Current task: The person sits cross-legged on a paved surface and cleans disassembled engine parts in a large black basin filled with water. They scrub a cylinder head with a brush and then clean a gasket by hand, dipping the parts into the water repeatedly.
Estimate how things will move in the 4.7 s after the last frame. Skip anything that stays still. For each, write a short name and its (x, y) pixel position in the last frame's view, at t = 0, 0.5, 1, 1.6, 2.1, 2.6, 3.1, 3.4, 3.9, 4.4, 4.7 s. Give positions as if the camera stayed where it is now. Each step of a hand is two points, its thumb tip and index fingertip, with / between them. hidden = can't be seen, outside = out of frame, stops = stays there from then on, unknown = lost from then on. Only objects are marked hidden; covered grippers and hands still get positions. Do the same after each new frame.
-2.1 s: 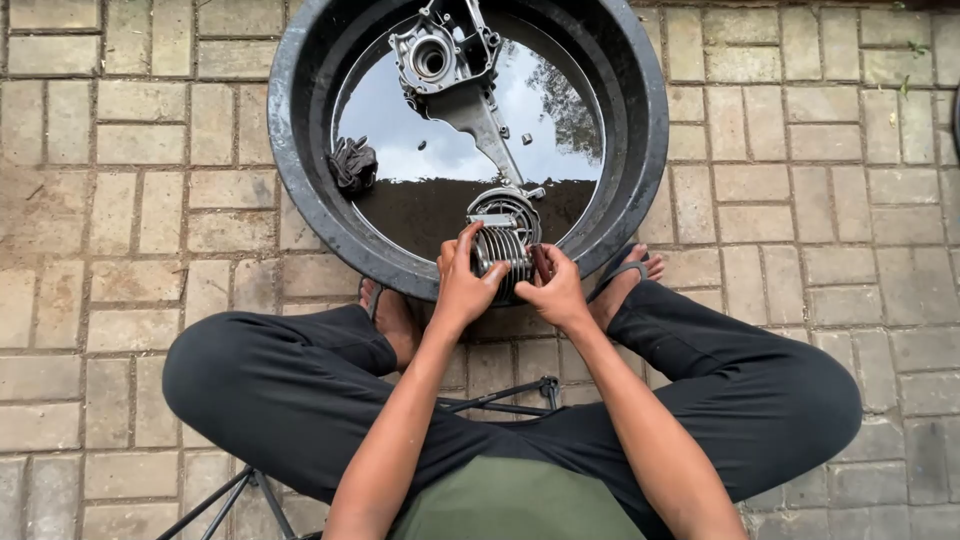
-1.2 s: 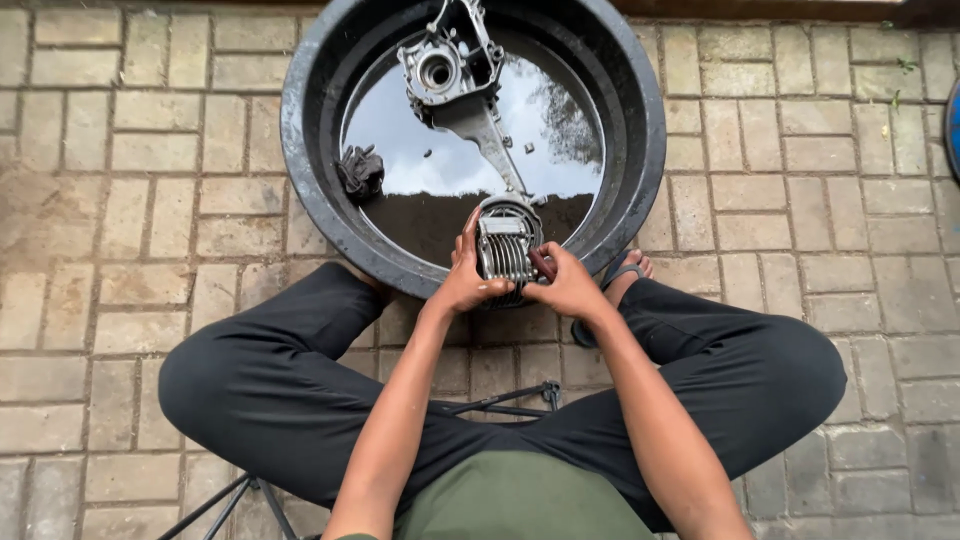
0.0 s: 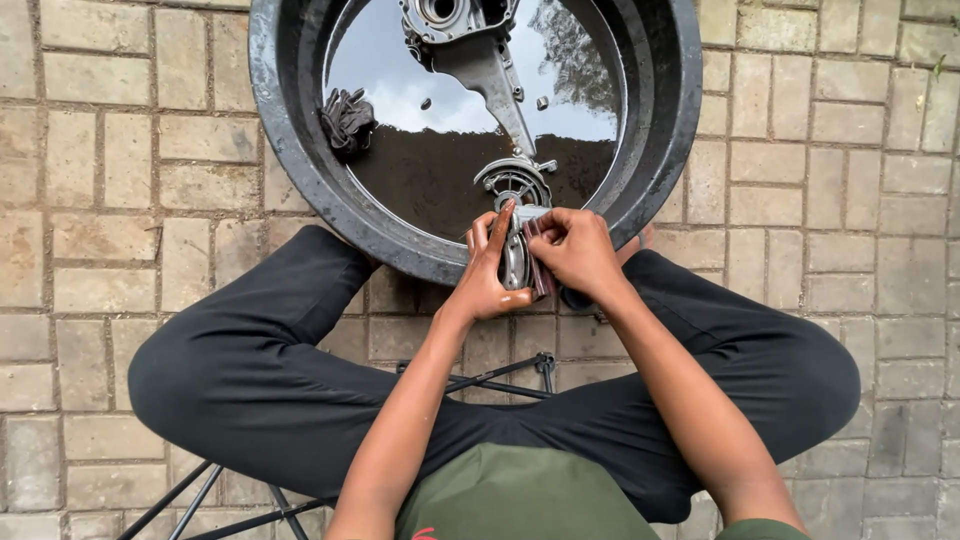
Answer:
finned metal engine cylinder: (523, 249) (525, 241) (526, 238) (521, 234) (519, 230) (520, 220) (533, 65) outside outside outside outside
folded reddish-brown sandpaper: (538, 264) (544, 275) (547, 270) (538, 256) (536, 246) (532, 219) (547, 58) outside outside outside outside
left hand: (534, 301)/(512, 204) (535, 293)/(509, 200) (535, 290)/(507, 198) (533, 289)/(504, 195) (527, 279)/(503, 190) (533, 268)/(504, 179) (553, 133)/(513, 17) (561, 40)/outside outside outside outside
right hand: (532, 244)/(534, 236) (541, 263)/(547, 256) (542, 255)/(545, 250) (536, 247)/(530, 241) (528, 248)/(529, 234) (534, 231)/(529, 220) (556, 74)/(550, 59) outside outside outside outside

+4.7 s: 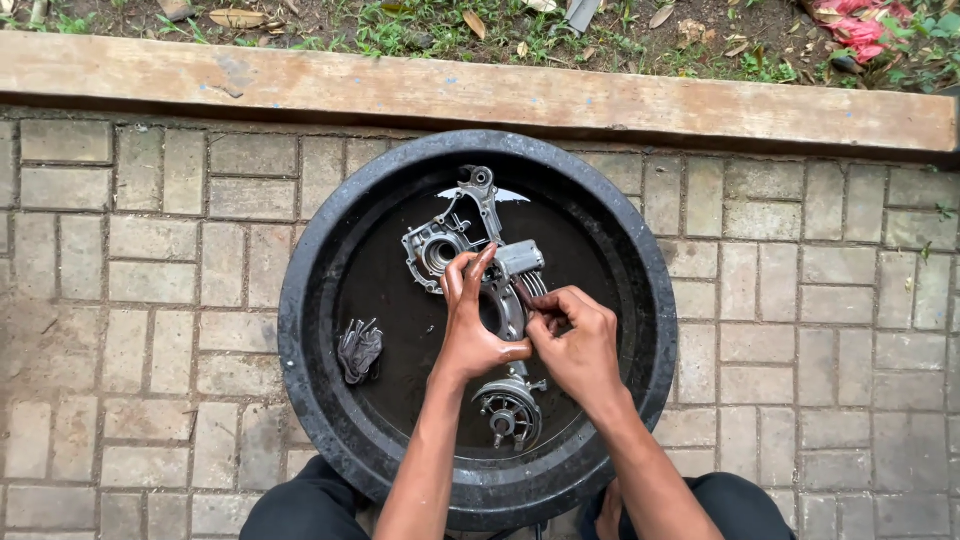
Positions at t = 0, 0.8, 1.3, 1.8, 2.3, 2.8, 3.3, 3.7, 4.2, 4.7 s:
finned metal engine cylinder: (510, 289) (512, 290) (512, 310) (508, 318) (498, 343) (477, 413) (470, 477) (471, 480) (512, 435) (500, 410)
folded reddish-brown sandpaper: (528, 299) (529, 297) (533, 320) (525, 324) (516, 351) (497, 423) (506, 471) (499, 476) (539, 444) (522, 427)
left hand: (528, 344)/(494, 246) (532, 345)/(491, 247) (532, 361)/(491, 271) (529, 369)/(487, 280) (519, 390)/(474, 301) (497, 457)/(456, 369) (492, 513)/(445, 422) (501, 523)/(446, 425) (519, 483)/(496, 384) (517, 464)/(484, 368)
right hand: (540, 316)/(533, 307) (541, 314)/(535, 303) (540, 333)/(536, 323) (535, 340)/(532, 330) (522, 362)/(521, 353) (504, 437)/(503, 423) (503, 480)/(492, 437) (498, 502)/(474, 454) (531, 464)/(519, 423) (524, 443)/(513, 402)

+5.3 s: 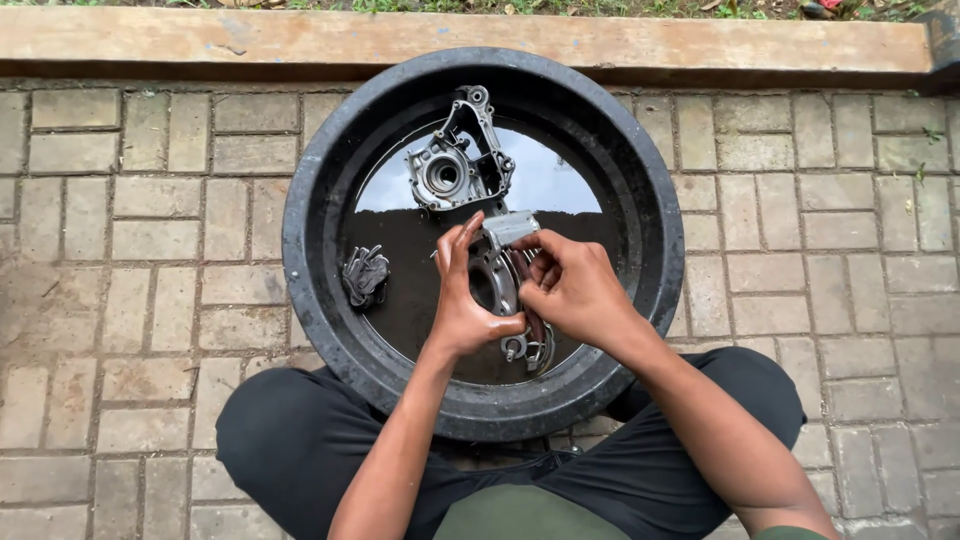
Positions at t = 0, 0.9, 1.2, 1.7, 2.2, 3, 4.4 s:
finned metal engine cylinder: (499, 267) (511, 262) (516, 264) (522, 273) (528, 279) (526, 300) (479, 266)
folded reddish-brown sandpaper: (526, 285) (539, 271) (550, 271) (555, 275) (558, 271) (553, 292) (574, 289)
left hand: (523, 323)/(481, 215) (527, 320)/(495, 213) (531, 320)/(497, 214) (535, 326)/(510, 222) (535, 333)/(516, 225) (529, 347)/(527, 246) (396, 256)/(463, 224)
right hand: (531, 286)/(515, 251) (543, 281)/(532, 275) (542, 270)/(537, 265) (547, 271)/(544, 279) (548, 270)/(549, 277) (546, 295)/(557, 305) (548, 227)/(484, 249)

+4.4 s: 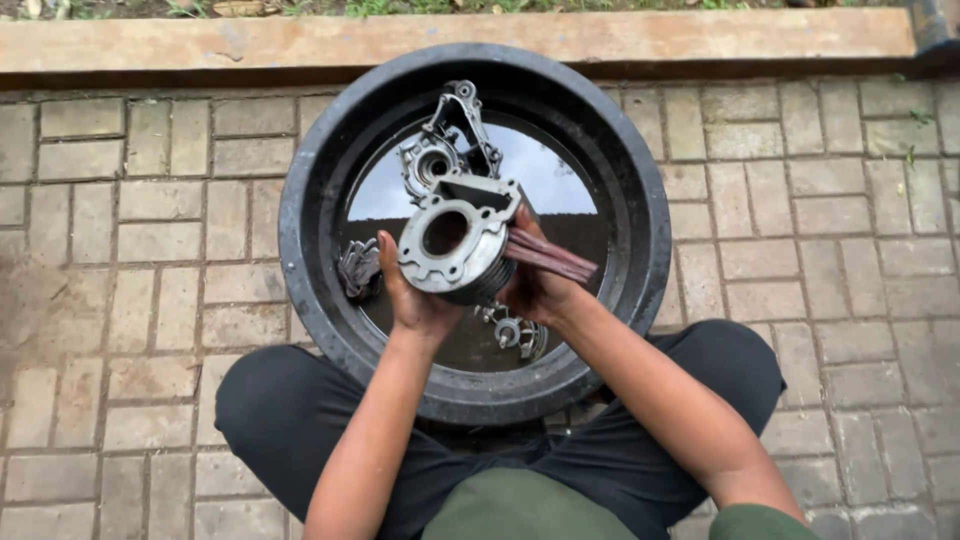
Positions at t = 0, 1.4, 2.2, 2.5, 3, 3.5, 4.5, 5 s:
finned metal engine cylinder: (458, 240) (405, 158) (438, 219) (442, 218) (444, 219) (444, 219) (440, 217) (430, 216)
folded reddish-brown sandpaper: (549, 256) (534, 180) (524, 284) (541, 253) (545, 251) (550, 251) (538, 254) (540, 248)
left hand: (377, 233)/(443, 203) (296, 187)/(404, 116) (350, 228)/(420, 178) (359, 220)/(424, 176) (359, 217)/(423, 173) (357, 219)/(425, 177) (361, 214)/(408, 175) (350, 217)/(402, 175)
right hand: (520, 196)/(462, 223) (461, 229)/(465, 161) (481, 272)/(480, 260) (500, 250)/(503, 236) (500, 248)/(506, 236) (503, 242)/(510, 235) (495, 238)/(518, 251) (498, 232)/(524, 250)

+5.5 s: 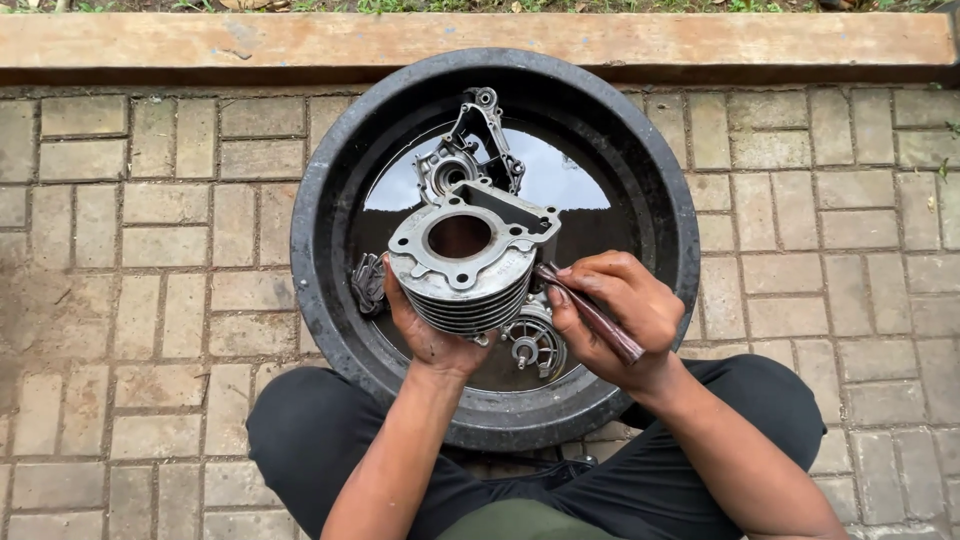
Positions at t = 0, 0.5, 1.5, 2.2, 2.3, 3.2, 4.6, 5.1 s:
folded reddish-brown sandpaper: (590, 314) (586, 311) (564, 340) (572, 309) (582, 313) (552, 332) (581, 333) (572, 347)
left hand: (386, 262)/(453, 220) (380, 258)/(470, 218) (386, 250)/(469, 219) (388, 259)/(460, 220) (383, 256)/(464, 225) (387, 254)/(436, 210) (396, 239)/(472, 216) (389, 242)/(470, 220)
right hand: (554, 287)/(567, 287) (551, 281)/(557, 281) (523, 306)/(533, 316) (550, 275)/(555, 285) (556, 275)/(566, 290) (516, 295)/(520, 310) (538, 299)/(545, 314) (522, 317)/(532, 332)

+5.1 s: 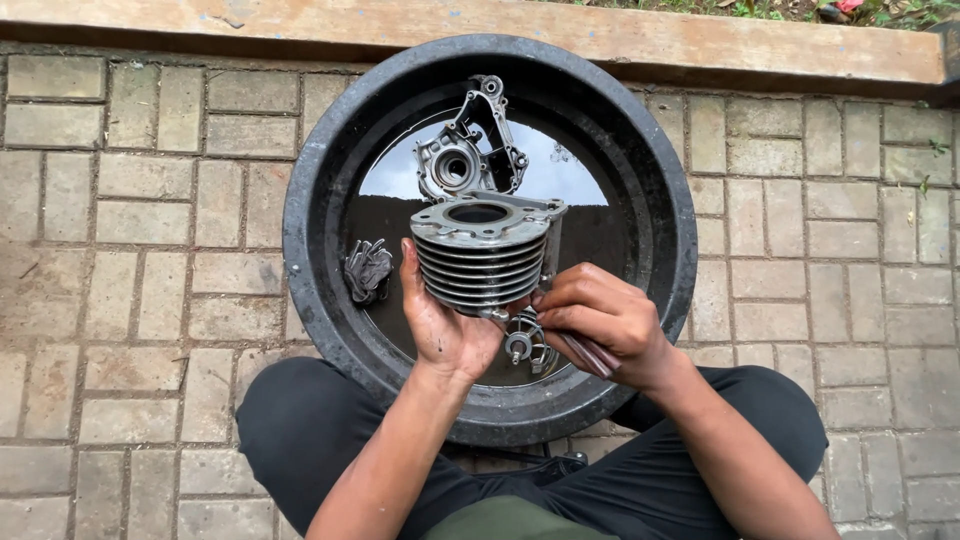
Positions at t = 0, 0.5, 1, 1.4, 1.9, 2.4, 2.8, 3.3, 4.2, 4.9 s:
finned metal engine cylinder: (482, 251) (453, 234) (449, 236) (450, 234) (461, 240) (465, 245) (470, 250) (468, 248) (486, 258) (488, 263)
folded reddish-brown sandpaper: (585, 348) (586, 309) (586, 275) (587, 251) (557, 308) (566, 313) (560, 327) (578, 321) (622, 318) (628, 324)
left hand: (397, 230)/(481, 211) (377, 231)/(441, 205) (374, 231)/(429, 209) (370, 228)/(440, 210) (381, 226)/(457, 214) (383, 227)/(465, 216) (387, 227)/(460, 212) (383, 230)/(455, 200) (408, 253)/(457, 210) (406, 255)/(460, 213)
right hand: (535, 315)/(544, 330) (506, 313)/(516, 308) (490, 288)/(499, 286) (571, 275)/(545, 242) (556, 300)/(531, 284) (529, 288)/(535, 290) (523, 293)/(530, 309) (528, 289)/(540, 302) (571, 295)/(592, 303) (580, 305)/(591, 316)

